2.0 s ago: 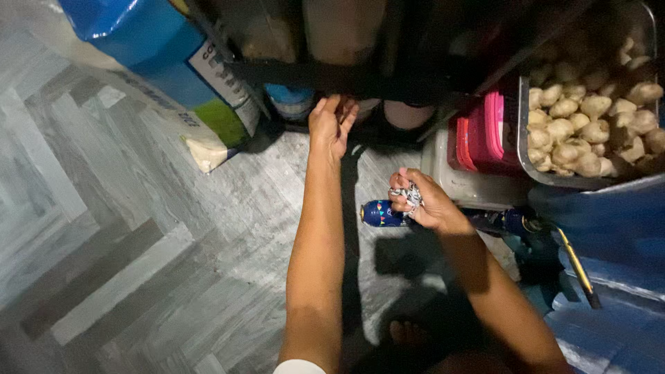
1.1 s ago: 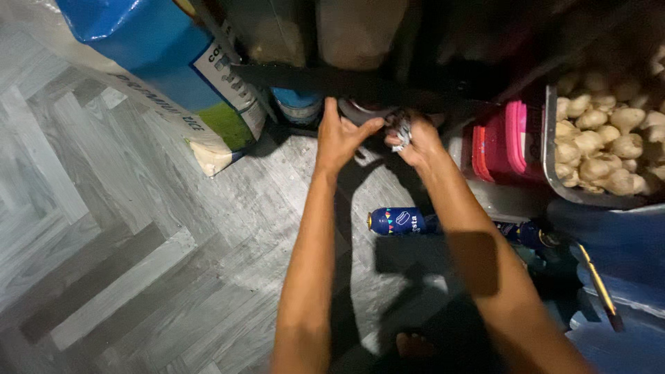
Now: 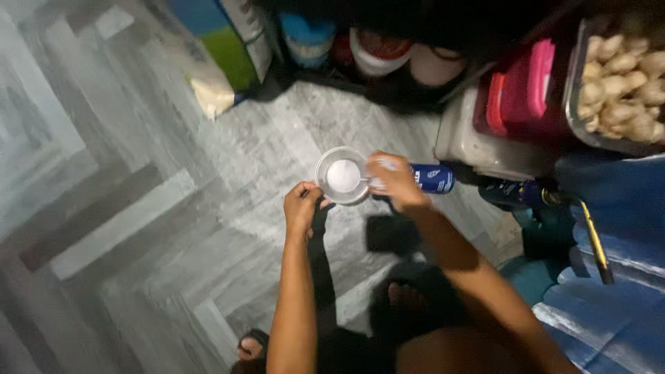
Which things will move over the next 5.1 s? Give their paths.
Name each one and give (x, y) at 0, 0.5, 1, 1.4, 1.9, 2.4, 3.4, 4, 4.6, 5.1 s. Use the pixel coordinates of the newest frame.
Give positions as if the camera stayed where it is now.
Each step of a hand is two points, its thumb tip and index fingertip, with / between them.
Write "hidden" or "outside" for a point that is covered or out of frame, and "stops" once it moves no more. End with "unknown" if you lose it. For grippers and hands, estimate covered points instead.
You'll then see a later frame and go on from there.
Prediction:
bunch of small black-and-white pieces: (378, 175) (316, 204) (287, 183) stops
clear round plastic cup: (343, 175) (318, 195) (286, 183) stops
white plastic tub with packet inside: (378, 56) (378, 56) (378, 56) (383, 69) (347, 226) (357, 222) (345, 229) (337, 226) (346, 224) (346, 225)
round lid with red-orange label: (382, 44) (382, 44) (382, 44) (384, 63) (347, 225) (323, 227) (343, 229) (336, 225) (335, 230) (342, 232)
left hand: (319, 188)/(319, 190) (308, 210)/(309, 213) (278, 208)/(282, 209) (261, 201)/(247, 196) (327, 218)/(323, 209) (312, 220)/(314, 210) (317, 220)/(315, 212) (316, 224)/(307, 218) (311, 220)/(312, 210) (320, 215)/(320, 210)
right hand: (368, 169)/(368, 169) (316, 212)/(308, 187) (377, 103)/(378, 100) (407, 79)/(407, 76) (368, 230)/(371, 214) (361, 230)/(366, 193) (363, 223)/(372, 218) (393, 160)/(397, 146) (354, 242)/(343, 197) (350, 239)/(345, 201)

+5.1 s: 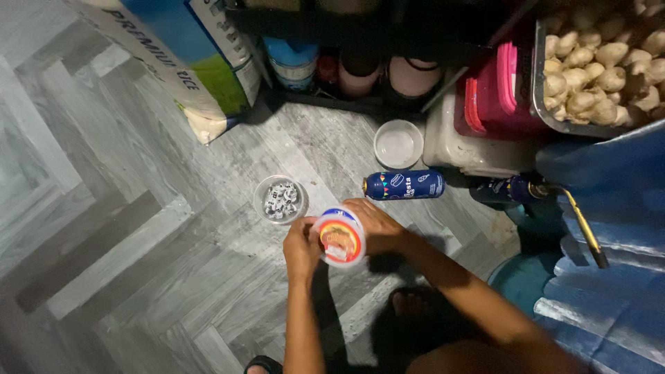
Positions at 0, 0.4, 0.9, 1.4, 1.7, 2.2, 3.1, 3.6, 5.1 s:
bunch of small black-and-white pieces: (282, 199) (282, 199) (282, 199) (282, 199) (282, 199) (282, 199) (237, 173) (99, 206) hidden
clear round plastic cup: (282, 199) (282, 199) (282, 199) (282, 199) (282, 199) (282, 199) (236, 172) (91, 207) hidden
white plastic tub with packet inside: (341, 233) (339, 239) (327, 223) (392, 138) (374, 145) (360, 68) (360, 67) hidden hidden
round lid with red-orange label: (338, 241) (338, 240) (327, 222) (393, 136) (375, 145) (365, 55) hidden hidden hidden
empty translucent plastic tub: (398, 143) (398, 143) (398, 143) (383, 147) (374, 149) (358, 76) (356, 75) hidden hidden
left hand: (316, 227)/(315, 222) (317, 230)/(315, 219) (306, 233)/(304, 228) (370, 143)/(359, 139) (363, 150)/(352, 139) (266, 215)/(246, 211) (222, 190)/(215, 174) (87, 238)/(63, 212) unknown
right hand: (347, 248)/(338, 211) (342, 252)/(333, 221) (386, 185)/(379, 173) (419, 139)/(416, 141) (391, 144)/(399, 143) (388, 62)/(377, 58) (309, 245)/(307, 242) (262, 251)/(262, 249) unknown

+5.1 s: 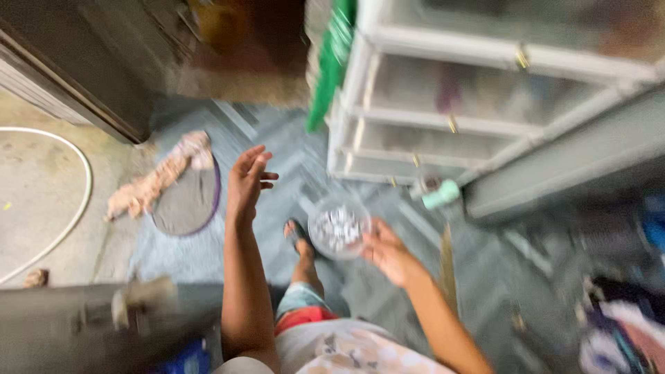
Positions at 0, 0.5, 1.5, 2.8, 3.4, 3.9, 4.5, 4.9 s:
bunch of small black-and-white pieces: (339, 228) (264, 95) outside outside outside outside outside outside
clear round plastic cup: (339, 228) (264, 92) outside outside outside outside outside outside
left hand: (263, 158)/(265, 150) (236, 64)/(236, 61) outside outside outside outside outside outside
right hand: (368, 233)/(361, 221) (288, 94)/(284, 94) outside outside outside outside outside outside

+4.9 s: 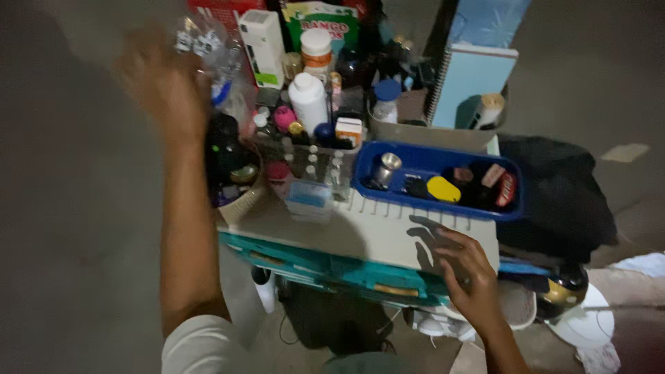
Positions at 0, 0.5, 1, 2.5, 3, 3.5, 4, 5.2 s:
left hand: (201, 81)/(197, 64) (221, 91)/(166, 54) outside outside outside outside outside outside
right hand: (444, 264)/(438, 252) (453, 298)/(450, 285) outside outside outside unknown

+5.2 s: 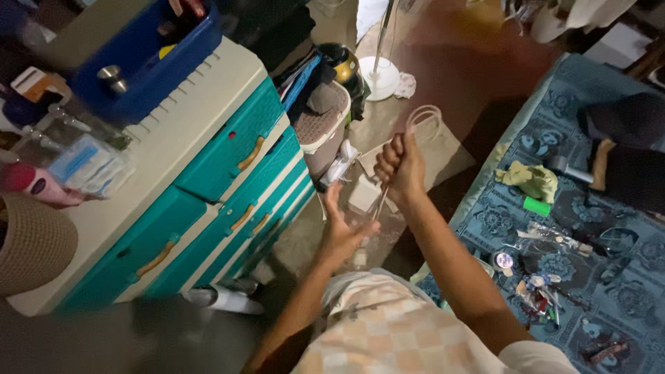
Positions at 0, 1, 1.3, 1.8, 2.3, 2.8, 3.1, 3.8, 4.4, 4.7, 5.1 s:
white charger with cable: (365, 195) (274, 191) (154, 97) (155, 83) (155, 72) (161, 11) (136, 57) (144, 39) hidden hidden hidden
left hand: (377, 224)/(333, 180) (285, 165)/(267, 129) (152, 36)/(157, 29) (170, 44)/(170, 47) (162, 26)/(153, 12) (155, 21)/(165, 20) (174, 37)/(180, 40) (160, 58)/(166, 52) (294, 99)/(297, 90) (429, 238)/(440, 235) (505, 271)/(518, 265)
right hand: (415, 127)/(402, 153) (267, 96)/(259, 113) outside/(159, 3) (213, 31)/outside (187, 20)/(177, 17) (196, 4)/outside (188, 20)/(197, 14) (196, 29)/(196, 12) (338, 184)/(351, 158) (424, 299)/(435, 294) (450, 333)/(455, 330)

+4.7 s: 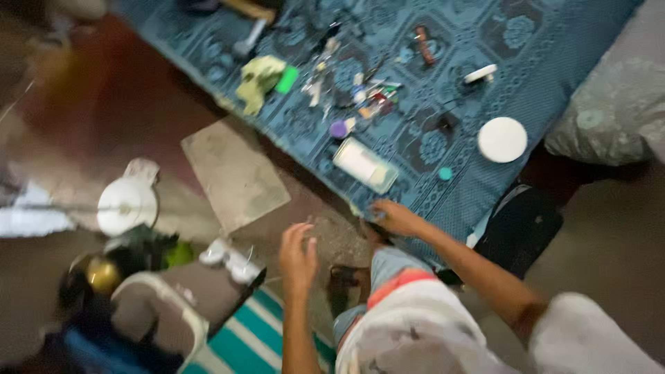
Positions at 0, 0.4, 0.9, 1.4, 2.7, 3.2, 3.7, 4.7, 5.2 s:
small blue-and-white packet: (359, 95) (359, 95) (358, 105) (338, 101) hidden (339, 151) (357, 154) (396, 160) (396, 160)
teal rectangular plastic box: (365, 166) (365, 166) (365, 166) (365, 166) (372, 161) (373, 158) (384, 153) stops
clear rectangular box lid: (365, 165) (365, 165) (365, 165) (365, 165) (372, 162) (373, 160) (387, 153) (430, 133) (430, 133)
left hand: (312, 240)/(309, 228) (351, 134)/(346, 121) (355, 112)/(351, 105) (334, 107)/(333, 105) (342, 162)/(338, 160) (336, 153)/(336, 155) (365, 118)/(362, 122) (372, 130)/(368, 117) (368, 125)/(365, 119)
right hand: (376, 222)/(371, 207) (409, 190)/(406, 182) (398, 157)/(396, 152) (380, 127)/(375, 125) (401, 174)/(400, 173) (387, 188)/(395, 154) (401, 187)/(406, 154) (418, 174)/(418, 157) (406, 153)/(404, 140)

